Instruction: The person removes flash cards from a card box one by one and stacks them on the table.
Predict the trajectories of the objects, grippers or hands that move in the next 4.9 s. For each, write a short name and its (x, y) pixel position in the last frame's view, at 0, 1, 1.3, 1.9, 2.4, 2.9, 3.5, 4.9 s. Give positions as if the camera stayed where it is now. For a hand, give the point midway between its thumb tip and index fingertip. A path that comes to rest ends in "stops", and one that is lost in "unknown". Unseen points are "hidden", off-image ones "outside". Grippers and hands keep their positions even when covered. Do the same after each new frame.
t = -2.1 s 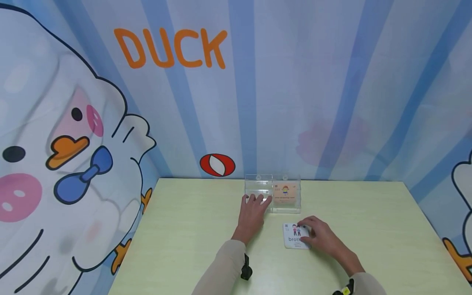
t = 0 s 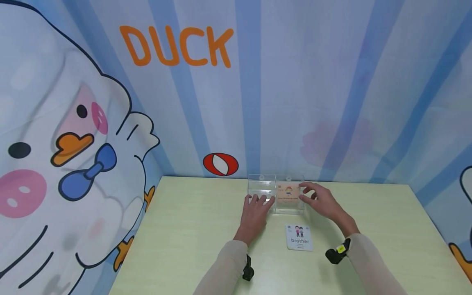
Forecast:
peach flash card with a child picture: (288, 194) (288, 195) (288, 195) (287, 192) (293, 193) (297, 204) (301, 221) (299, 237)
right hand: (293, 188) (292, 189) (289, 190) (287, 188) (290, 186) (293, 195) (297, 209) (296, 224)

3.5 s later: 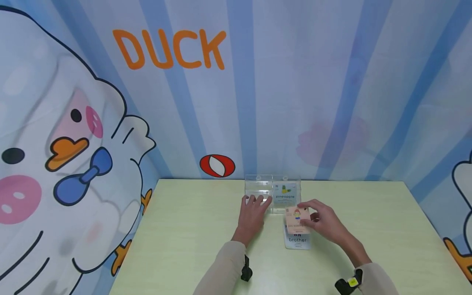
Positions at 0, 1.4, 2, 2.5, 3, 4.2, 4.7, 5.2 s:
peach flash card with a child picture: (298, 220) (296, 236) stops
right hand: (294, 209) (293, 223) (293, 224) (293, 222) (291, 203) (290, 187) stops

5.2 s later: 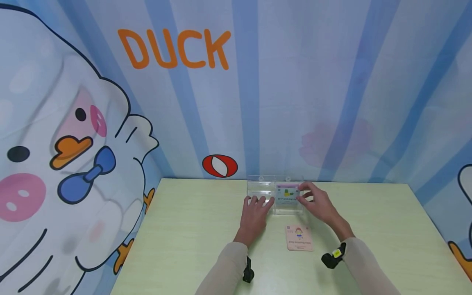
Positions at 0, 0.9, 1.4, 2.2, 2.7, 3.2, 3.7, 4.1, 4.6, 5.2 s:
blue pineapple flash card: (288, 195) (289, 193) (292, 197) (296, 219) (301, 233) (300, 236) stops
right hand: (291, 190) (288, 187) (290, 189) (294, 208) (298, 219) (297, 223) (297, 224) (296, 225) (296, 225) (295, 218)

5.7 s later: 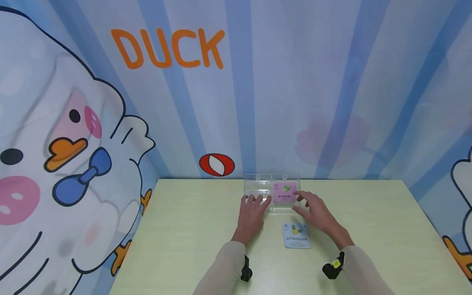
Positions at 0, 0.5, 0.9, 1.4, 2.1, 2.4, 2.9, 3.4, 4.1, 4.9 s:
pink eraser flash card: (285, 193) (285, 193) (285, 193) (285, 193) (284, 192) (286, 190) (291, 201) (296, 223) (297, 233) (297, 235)
right hand: (288, 196) (290, 187) (290, 186) (289, 188) (285, 188) (286, 186) (290, 193) (294, 211) (295, 219) (295, 224)

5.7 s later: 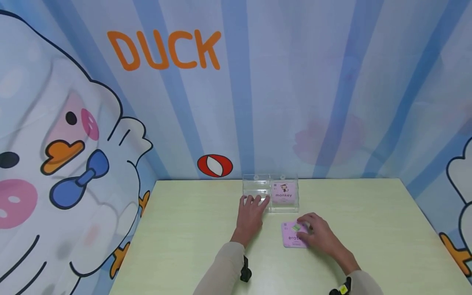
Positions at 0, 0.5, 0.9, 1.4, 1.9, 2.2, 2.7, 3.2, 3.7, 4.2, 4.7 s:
light pink monkey flash card: (284, 193) (284, 193) (282, 192) (283, 193) (284, 189) (288, 190) (293, 197) (295, 217) (296, 230) (295, 233) (296, 234)
right hand: (292, 221) (289, 194) (284, 185) (283, 187) (284, 185) (288, 184) (292, 190) (294, 207) (294, 217) (294, 221) (295, 224)

